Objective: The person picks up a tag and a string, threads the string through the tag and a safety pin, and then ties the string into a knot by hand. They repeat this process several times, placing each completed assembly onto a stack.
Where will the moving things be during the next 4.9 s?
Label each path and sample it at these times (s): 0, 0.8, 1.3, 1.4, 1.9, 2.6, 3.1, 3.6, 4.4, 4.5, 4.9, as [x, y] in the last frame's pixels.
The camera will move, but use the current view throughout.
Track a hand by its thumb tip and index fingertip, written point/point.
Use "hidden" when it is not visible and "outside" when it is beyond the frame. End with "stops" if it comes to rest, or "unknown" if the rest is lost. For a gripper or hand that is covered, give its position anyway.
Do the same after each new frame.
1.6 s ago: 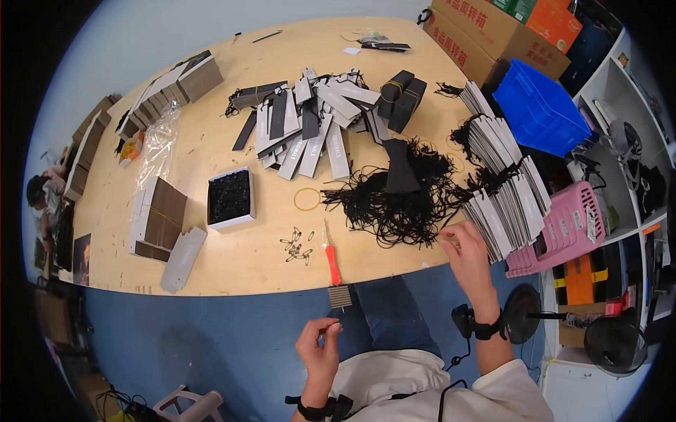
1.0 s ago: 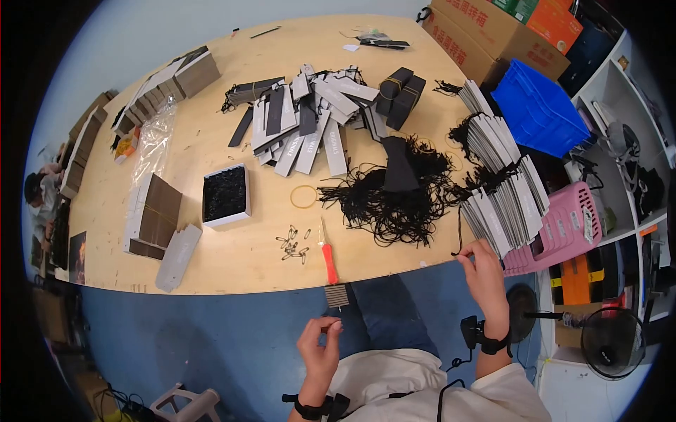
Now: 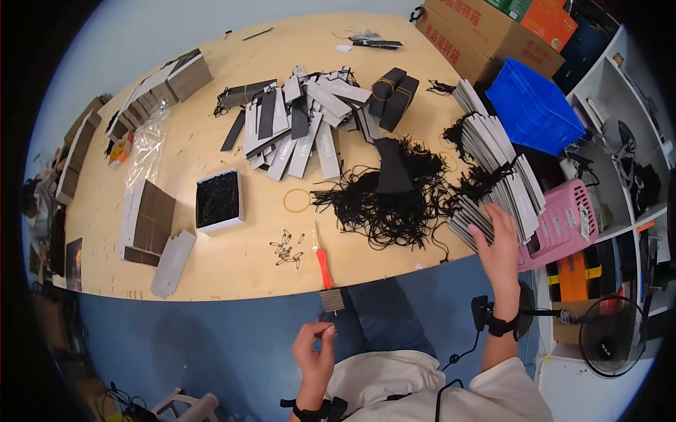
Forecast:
black string: hidden hidden hidden hidden hidden [386, 245] [381, 272] [384, 280] [391, 292] stops
left hand: [330, 327]/[329, 329] [332, 327]/[330, 329] [329, 327]/[327, 328] [328, 327]/[326, 328] [325, 326]/[323, 327] [328, 325]/[325, 325] [328, 326]/[325, 326] [358, 331]/[358, 326] [364, 333]/[360, 330] stops
right hand: [476, 227]/[490, 208] [464, 231]/[473, 207] [465, 238]/[477, 206] [463, 238]/[475, 209] [457, 233]/[469, 200] [396, 259]/[400, 248] [384, 302]/[388, 298] [386, 314]/[380, 310] [380, 327]/[382, 316] [380, 327]/[382, 318] [379, 329]/[379, 329]

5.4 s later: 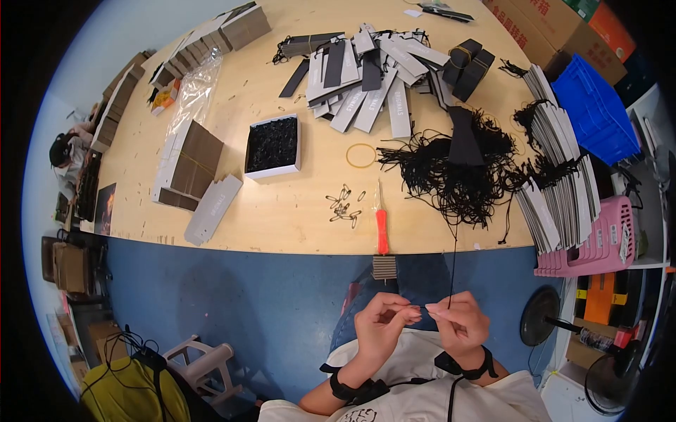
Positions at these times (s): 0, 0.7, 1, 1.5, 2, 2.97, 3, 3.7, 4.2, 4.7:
black string: [453, 277] [444, 277] [449, 278] [484, 274] [473, 275] [412, 314] [413, 314] [404, 319] hidden hidden
small black safety pin: [420, 307] [417, 307] [422, 306] [387, 304] [354, 303] hidden hidden hidden hidden hidden
left hand: [411, 307]/[404, 301] [416, 312]/[407, 303] [417, 311]/[417, 305] [384, 306]/[382, 306] [350, 305]/[349, 304] [368, 357]/[367, 354] [367, 357]/[367, 354] [399, 315]/[402, 315] [406, 335]/[408, 335] [410, 357]/[415, 357]
right hand: [431, 308]/[439, 310] [425, 308]/[434, 303] [429, 309]/[439, 305] [497, 274]/[497, 268] [538, 248]/[535, 242] [449, 266]/[428, 271] [451, 266]/[430, 271] [407, 330]/[408, 325] [421, 342]/[411, 318] [416, 347]/[403, 336]

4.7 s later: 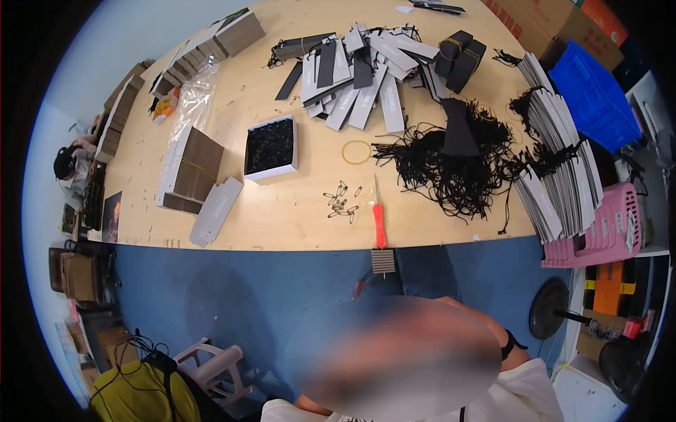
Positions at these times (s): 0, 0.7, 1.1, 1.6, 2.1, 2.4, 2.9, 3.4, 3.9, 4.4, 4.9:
black string: hidden hidden hidden [411, 324] [416, 330] [416, 322] [412, 310] [409, 305] [409, 304] [410, 310] [409, 311]
left hand: [410, 351]/[415, 350] [408, 366]/[415, 363] [401, 327]/[406, 324] [410, 327]/[414, 323] [415, 332]/[418, 331] [410, 325]/[415, 318] [403, 317]/[403, 316] [404, 309]/[406, 304] [392, 306]/[397, 312] [405, 316]/[407, 311] [407, 315]/[409, 311]
right hand: [416, 340]/[402, 329] [419, 353]/[413, 352] [418, 325]/[416, 321] [415, 321]/[415, 317] [423, 326]/[418, 320] [422, 323]/[421, 317] [419, 306]/[422, 301] [414, 307]/[419, 300] [421, 301]/[425, 295] [415, 310]/[418, 303] [412, 311]/[415, 308]

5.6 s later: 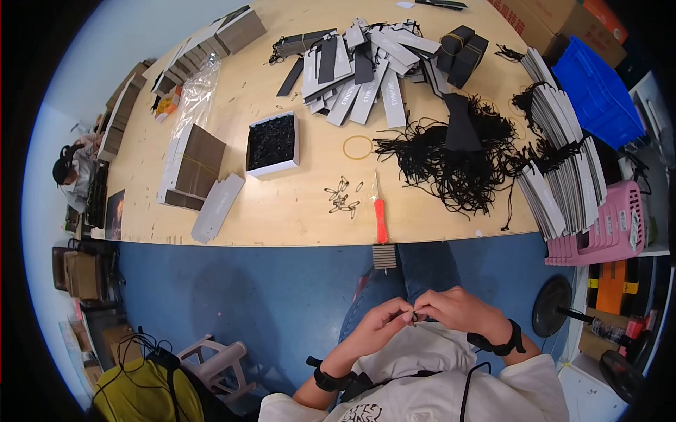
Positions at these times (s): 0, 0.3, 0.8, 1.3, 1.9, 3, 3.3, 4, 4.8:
black string: [415, 316] [416, 314] [414, 311] [417, 309] [420, 317] [425, 307] [426, 304] [419, 298] [419, 273]
left hand: [408, 316]/[416, 317] [409, 312]/[416, 317] [408, 312]/[410, 312] [407, 311]/[411, 307] [410, 311]/[413, 315] [417, 307]/[421, 309] [418, 310]/[423, 308] [399, 304]/[403, 298] [377, 279]/[383, 279]
right hand: [420, 313]/[421, 305] [422, 313]/[421, 305] [424, 312]/[422, 305] [424, 313]/[424, 305] [428, 316]/[425, 309] [432, 306]/[431, 305] [430, 308]/[427, 302] [437, 301]/[439, 298] [457, 263]/[458, 259]

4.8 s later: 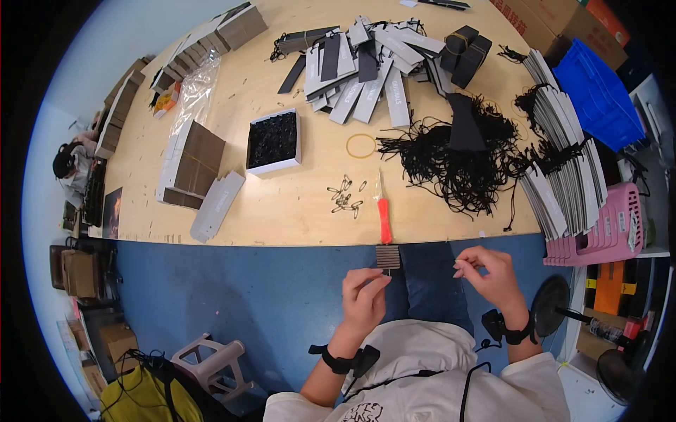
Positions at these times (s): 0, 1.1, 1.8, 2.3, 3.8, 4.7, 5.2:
black string: [423, 273] [428, 263] [433, 280] [393, 290] [422, 300] [411, 313] [412, 314]
gray and black tag pair: hidden [389, 268] [407, 289] [389, 279] [395, 297] [401, 287] [403, 286]
left hand: [380, 279]/[386, 280] [382, 272]/[375, 270] [397, 291]/[395, 290] [391, 297]/[391, 295] [386, 316]/[395, 313] [396, 322]/[398, 323] [402, 319]/[403, 316]
right hand: [460, 263]/[461, 260] [468, 260]/[472, 258] [453, 270]/[457, 266] [401, 291]/[403, 286] [439, 285]/[436, 280] [419, 316]/[412, 308] [418, 313]/[417, 306]

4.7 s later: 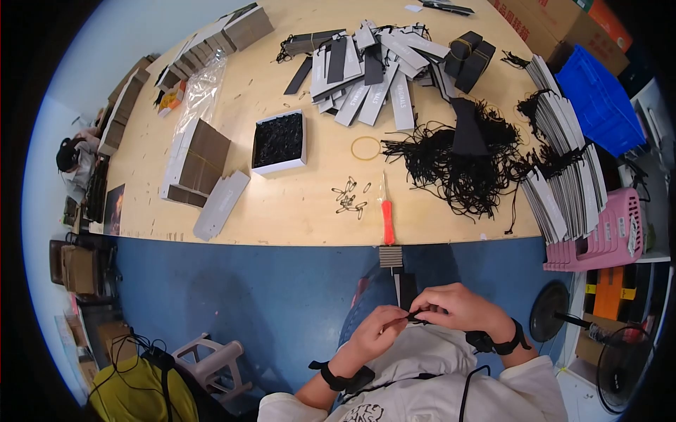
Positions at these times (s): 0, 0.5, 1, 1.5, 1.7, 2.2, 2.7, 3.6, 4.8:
black string: [413, 314] [414, 315] [417, 301] [417, 297] [420, 297] [429, 296] [424, 299] [437, 282] [434, 284]
gray and black tag pair: [404, 288] [405, 287] [409, 333] [418, 306] [419, 305] hidden hidden [423, 316] [428, 318]
left hand: [397, 323]/[399, 324] [404, 320]/[405, 317] [410, 305]/[412, 300] [410, 300]/[413, 295] [412, 301]/[417, 294] [419, 315]/[433, 300] [413, 309]/[426, 300] [411, 310]/[421, 296] [417, 313]/[424, 282]
right hand: [421, 317]/[414, 309] [420, 314]/[419, 307] [421, 295]/[420, 291] [423, 301]/[423, 297] [424, 301]/[425, 295] [427, 302]/[432, 299] [432, 303]/[423, 294] [450, 261]/[449, 255] [438, 260]/[432, 255]

